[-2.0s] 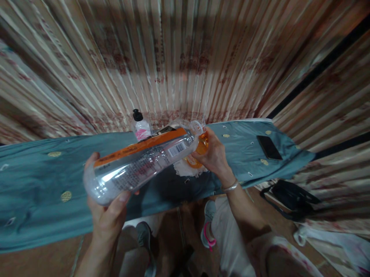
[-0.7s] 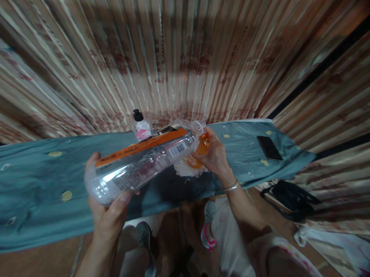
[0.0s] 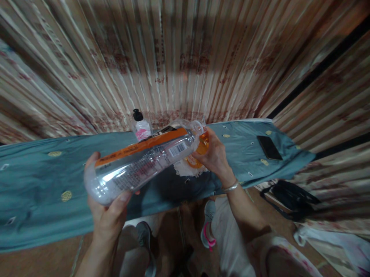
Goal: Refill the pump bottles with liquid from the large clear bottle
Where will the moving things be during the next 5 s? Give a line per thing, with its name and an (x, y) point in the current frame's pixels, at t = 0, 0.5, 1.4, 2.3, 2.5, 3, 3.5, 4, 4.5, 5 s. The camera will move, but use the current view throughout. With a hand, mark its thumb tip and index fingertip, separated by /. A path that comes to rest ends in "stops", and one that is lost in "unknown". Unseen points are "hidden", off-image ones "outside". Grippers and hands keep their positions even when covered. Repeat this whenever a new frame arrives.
left hand: (134, 190)/(98, 154) (134, 191)/(99, 154) (135, 191)/(99, 153) (134, 191)/(99, 152) (135, 191)/(98, 153) (134, 191)/(98, 153) (133, 191)/(99, 152) (135, 190)/(101, 154) (134, 179)/(122, 157) (134, 176)/(119, 152)

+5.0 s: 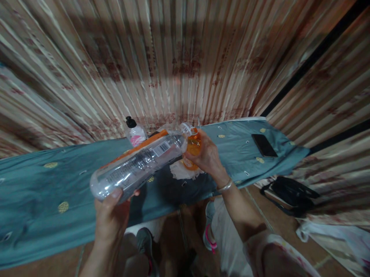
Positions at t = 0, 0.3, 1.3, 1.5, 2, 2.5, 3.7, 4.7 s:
large clear bottle with orange label: (139, 165) (138, 164) (137, 168) (137, 168) (137, 168) (138, 168) (147, 163) hidden
small orange pump bottle: (194, 147) (194, 146) (195, 147) (195, 147) (196, 147) (196, 147) (200, 148) (202, 146)
left hand: (126, 185)/(112, 161) (128, 186)/(109, 165) (129, 191)/(99, 160) (130, 192)/(98, 159) (132, 194)/(93, 162) (132, 194)/(92, 163) (132, 195)/(97, 162) unknown

